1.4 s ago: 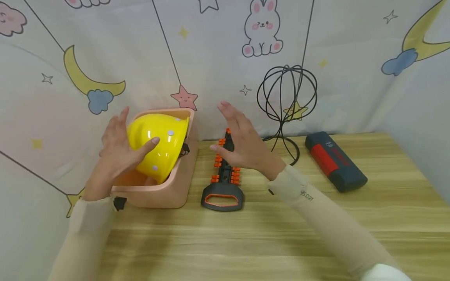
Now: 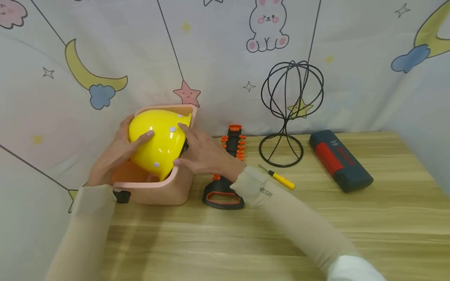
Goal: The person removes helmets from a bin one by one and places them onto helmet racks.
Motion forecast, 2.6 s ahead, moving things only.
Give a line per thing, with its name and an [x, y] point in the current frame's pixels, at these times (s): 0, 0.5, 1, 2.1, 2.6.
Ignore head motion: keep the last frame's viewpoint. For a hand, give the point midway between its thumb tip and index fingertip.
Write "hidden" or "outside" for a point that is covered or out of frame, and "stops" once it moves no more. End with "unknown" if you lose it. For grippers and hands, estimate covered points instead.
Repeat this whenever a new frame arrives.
yellow hard hat: [159, 141] [159, 137] [158, 125] [183, 102] [211, 86]
left hand: [141, 124] [141, 119] [137, 107] [164, 84] [191, 70]
right hand: [174, 144] [174, 143] [175, 136] [204, 130] [230, 121]

